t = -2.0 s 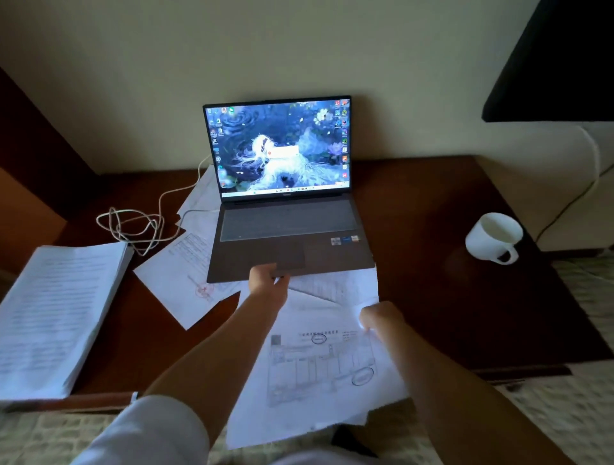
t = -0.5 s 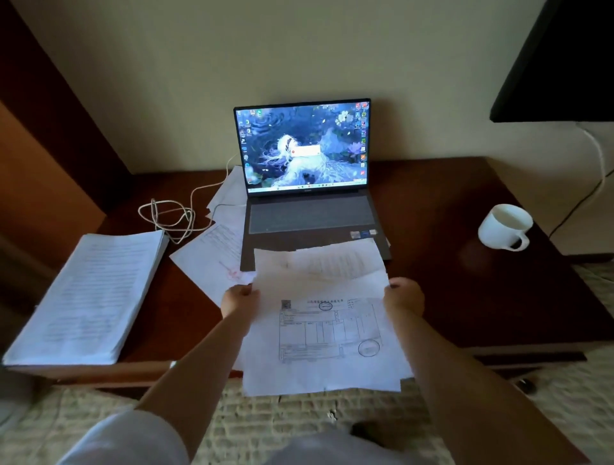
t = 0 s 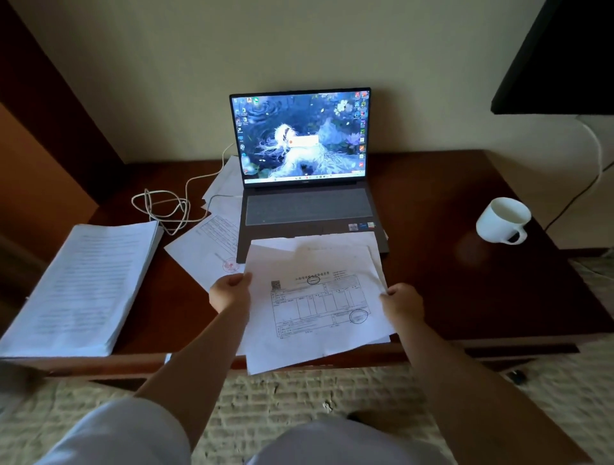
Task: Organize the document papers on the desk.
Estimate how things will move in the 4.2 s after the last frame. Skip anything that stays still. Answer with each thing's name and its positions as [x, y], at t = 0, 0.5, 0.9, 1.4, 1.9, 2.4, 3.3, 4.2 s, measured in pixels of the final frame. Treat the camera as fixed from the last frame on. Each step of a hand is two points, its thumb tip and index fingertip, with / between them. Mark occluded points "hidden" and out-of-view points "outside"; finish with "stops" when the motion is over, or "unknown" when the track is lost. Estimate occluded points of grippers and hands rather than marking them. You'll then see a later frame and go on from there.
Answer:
bunch of papers with stamped invoice on top: [317, 303] [322, 300] [328, 299] [337, 293] [332, 251] [331, 252] [297, 239] [117, 251]
left hand: [249, 274]/[246, 277] [261, 286]/[265, 280] [269, 290]/[272, 284] [289, 284]/[268, 266] [278, 250]/[252, 223] [273, 240]/[271, 235] [240, 248]/[243, 239] [88, 258]/[96, 255]
right hand: [385, 297]/[384, 295] [389, 293]/[389, 299] [403, 303]/[395, 295] [395, 285]/[388, 279] [395, 257]/[405, 229] [397, 234]/[393, 214] [348, 239]/[346, 233] [175, 268]/[182, 267]

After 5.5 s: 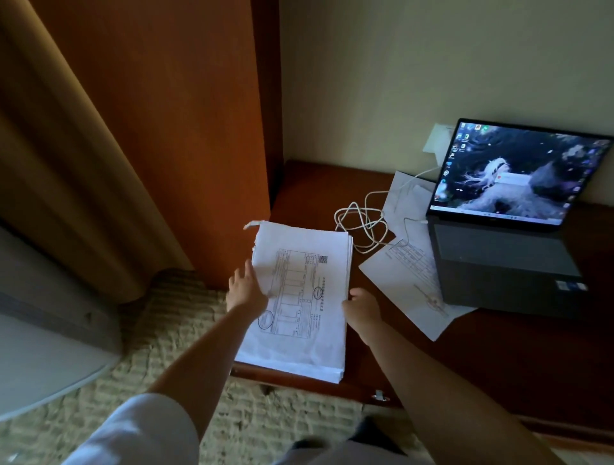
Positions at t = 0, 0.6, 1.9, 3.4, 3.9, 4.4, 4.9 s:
bunch of printed table sheets with red stamp: [408, 283] [408, 283] [432, 274] [435, 274] [442, 312] [435, 318] [414, 313]
left hand: [264, 296]/[248, 259] [294, 306]/[298, 279] [421, 289]/[414, 288] [424, 304]/[420, 301] [384, 309]/[380, 313] [366, 319]/[368, 321] [345, 311]/[338, 309]
right hand: [349, 304]/[343, 297] [361, 308]/[369, 292] [467, 296]/[459, 300] [491, 298]/[481, 287] [487, 295]/[480, 289] [482, 296]/[478, 291] [462, 314]/[453, 315]

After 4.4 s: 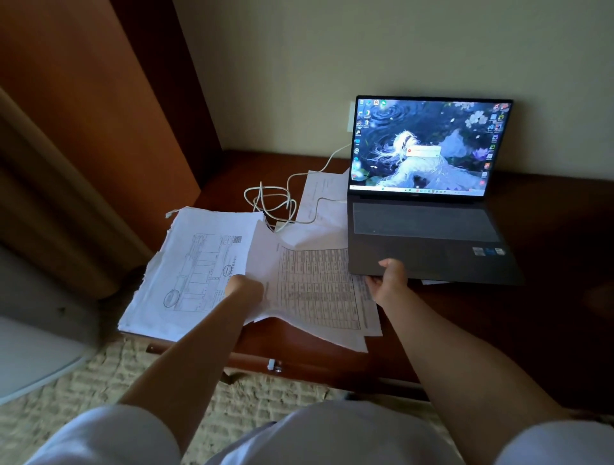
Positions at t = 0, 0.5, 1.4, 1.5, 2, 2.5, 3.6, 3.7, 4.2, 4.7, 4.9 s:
bunch of printed table sheets with red stamp: [312, 286] [286, 278] [212, 274] [221, 288] [237, 291] [239, 267] [184, 220] [191, 218] [208, 267] stops
left hand: [256, 291]/[255, 292] [225, 282]/[227, 282] [151, 303]/[157, 294] [169, 312]/[167, 301] [181, 288]/[183, 287] [183, 291]/[183, 299] [124, 221]/[124, 218] [138, 238]/[140, 237] [157, 286]/[167, 268] [171, 287]/[186, 259] [209, 286]/[220, 257]
right hand: [372, 265]/[377, 263] [349, 283]/[343, 285] [271, 287]/[267, 283] [286, 284]/[285, 279] [291, 243]/[293, 235] [282, 261]/[289, 261] [224, 228]/[232, 203] [227, 245]/[233, 214] [232, 283]/[237, 275] [254, 278]/[266, 264] [275, 279]/[286, 265]

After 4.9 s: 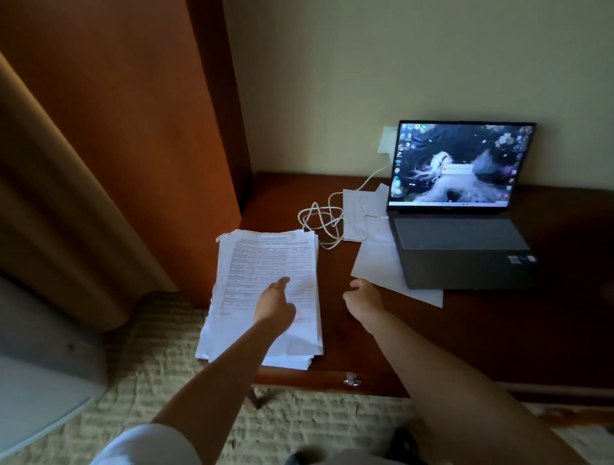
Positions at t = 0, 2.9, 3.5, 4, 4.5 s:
open gray laptop: [449, 213] [464, 210] [471, 208] [469, 209] [461, 202]
sheet with black bar and round logo: hidden [536, 276] [530, 276] [516, 288] [517, 288]
left hand: [284, 306]/[288, 276] [446, 266]/[438, 263] [460, 262]/[461, 248] [453, 260]/[456, 250] [445, 257]/[446, 243]
right hand: [349, 294]/[352, 280] [458, 289]/[464, 269] [479, 275]/[473, 277] [468, 297]/[476, 307] [428, 260]/[430, 263]

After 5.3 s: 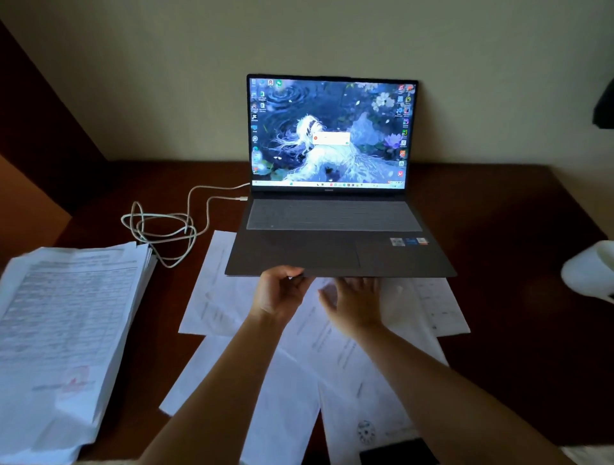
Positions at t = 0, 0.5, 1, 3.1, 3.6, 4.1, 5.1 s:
paper-clipped text document: [219, 286] [216, 291] [178, 359] [178, 359] [178, 359] [178, 359] [177, 366]
text sheet with red stamp: [331, 345] [322, 354] [311, 401] [309, 435] [309, 435] [309, 435] [306, 423]
sheet with black bar and round logo: [379, 422] outside stops
right hand: [322, 291]/[333, 275] [331, 294]/[345, 270] [303, 334]/[319, 321] [339, 336]/[348, 320] [354, 305]/[361, 293] [349, 298]/[359, 288] [373, 391]/[379, 376]

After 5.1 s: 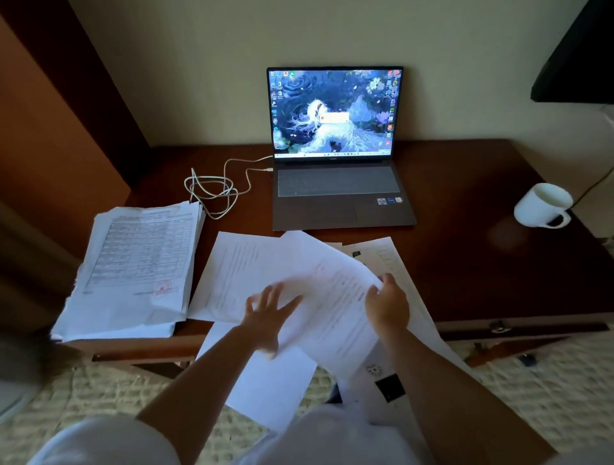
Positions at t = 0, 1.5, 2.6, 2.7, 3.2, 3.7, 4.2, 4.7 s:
paper-clipped text document: [235, 276] [256, 282] [257, 280] [258, 278] [301, 283] [315, 328] [339, 265] [363, 230]
text sheet with red stamp: [331, 299] [362, 282] [366, 214] [361, 211] [386, 213] [386, 213] [386, 213] hidden
sheet with black bar and round logo: [384, 374] [402, 384] [476, 254] [484, 263] stops
left hand: [275, 351]/[297, 291] [310, 327]/[304, 290] [302, 280]/[303, 292] [296, 282]/[304, 293] [350, 281]/[339, 288] [280, 303]/[262, 284] [310, 276]/[300, 272] [324, 250]/[312, 236]
right hand: [376, 284]/[379, 277] [421, 299]/[411, 295] [393, 259]/[404, 232] [381, 277]/[383, 263] [347, 253]/[346, 272] [343, 278]/[337, 280] [376, 263]/[374, 260] [397, 240]/[392, 240]

